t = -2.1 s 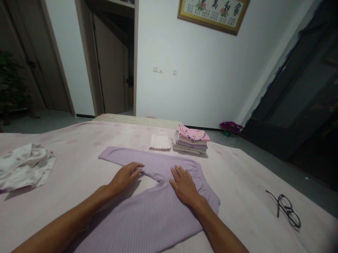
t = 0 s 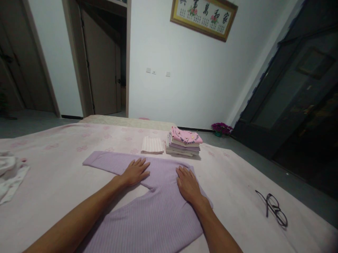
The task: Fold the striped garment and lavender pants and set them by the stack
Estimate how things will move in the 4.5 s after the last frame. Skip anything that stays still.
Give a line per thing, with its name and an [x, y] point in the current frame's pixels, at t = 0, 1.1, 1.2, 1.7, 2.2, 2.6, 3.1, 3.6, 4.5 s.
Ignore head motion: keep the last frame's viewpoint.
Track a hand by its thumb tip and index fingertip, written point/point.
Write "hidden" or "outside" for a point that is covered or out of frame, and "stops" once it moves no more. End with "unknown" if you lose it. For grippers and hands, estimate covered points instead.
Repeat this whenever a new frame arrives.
left hand: [148, 171]/[149, 163] outside/[148, 220] outside/[146, 226] outside/[137, 237] outside/[131, 240] outside/[82, 233] outside/[50, 230] [38, 244]/[37, 242] unknown
right hand: [179, 179]/[177, 169] [166, 187]/[169, 174] [158, 196]/[161, 180] [154, 211]/[148, 199] [142, 229]/[139, 202] [168, 200]/[167, 184] [181, 188]/[182, 177] [181, 188]/[182, 177] [186, 175]/[184, 172]

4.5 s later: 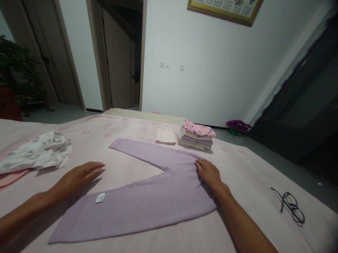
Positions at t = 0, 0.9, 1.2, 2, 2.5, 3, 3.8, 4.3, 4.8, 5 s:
lavender ribbed pants: [164, 180] [165, 170] [163, 171] [152, 200] [152, 200] [156, 160] stops
right hand: [198, 164]/[196, 162] [201, 157]/[201, 157] [208, 161]/[206, 160] [224, 185]/[221, 185] [210, 181]/[211, 179] unknown

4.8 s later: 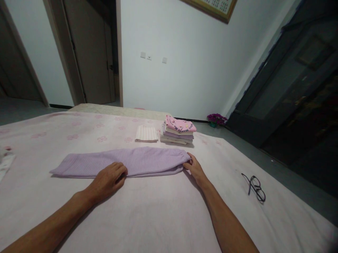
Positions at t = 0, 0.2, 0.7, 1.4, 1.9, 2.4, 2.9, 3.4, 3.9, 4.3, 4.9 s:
left hand: [124, 176]/[125, 177] [124, 176]/[125, 177] [124, 176]/[126, 177] [125, 177]/[126, 179] [99, 159]/[100, 159] [132, 159]/[135, 156] [119, 164]/[122, 153] [107, 150]/[107, 148] [144, 149]/[143, 149] [146, 147]/[141, 152] [149, 147]/[148, 145]
right hand: [183, 164]/[185, 152] [185, 164]/[186, 152] [189, 165]/[185, 161] [175, 164]/[169, 158] [166, 171]/[165, 160] [153, 156]/[152, 149] [163, 158]/[165, 150] [172, 158]/[174, 150] stops

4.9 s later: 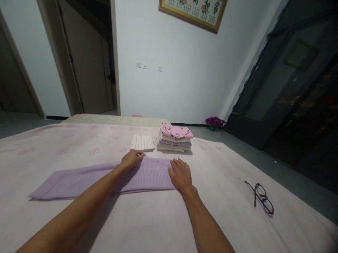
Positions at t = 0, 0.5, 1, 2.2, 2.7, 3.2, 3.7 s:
left hand: [144, 157]/[143, 155] [138, 160]/[140, 157] [100, 166]/[101, 158] [80, 174]/[79, 176] [94, 177]/[95, 167] [124, 180]/[124, 168] [114, 181]/[113, 168]
right hand: [170, 168]/[170, 161] [170, 168]/[170, 161] [170, 168]/[170, 161] [143, 193]/[140, 195] [136, 200]/[130, 194] [133, 182]/[132, 177] [156, 173]/[158, 162]

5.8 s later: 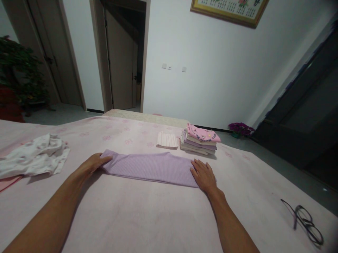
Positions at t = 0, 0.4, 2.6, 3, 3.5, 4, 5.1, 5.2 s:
lavender ribbed pants: [154, 168] hidden [178, 169] [183, 166] [186, 170] [188, 171] [162, 172] [163, 173]

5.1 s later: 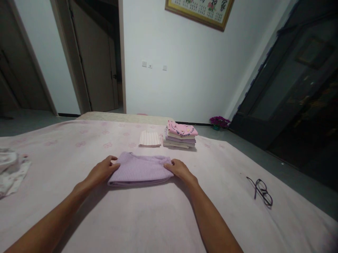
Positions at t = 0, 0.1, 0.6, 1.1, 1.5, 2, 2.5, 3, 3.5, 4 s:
left hand: [120, 162]/[119, 160] [117, 162]/[117, 157] [141, 172]/[141, 161] [130, 169]/[129, 159] [127, 159]/[126, 156] [118, 161]/[116, 159] [112, 187]/[120, 169] [115, 177]/[121, 172] [113, 180]/[121, 170] [107, 182]/[121, 170]

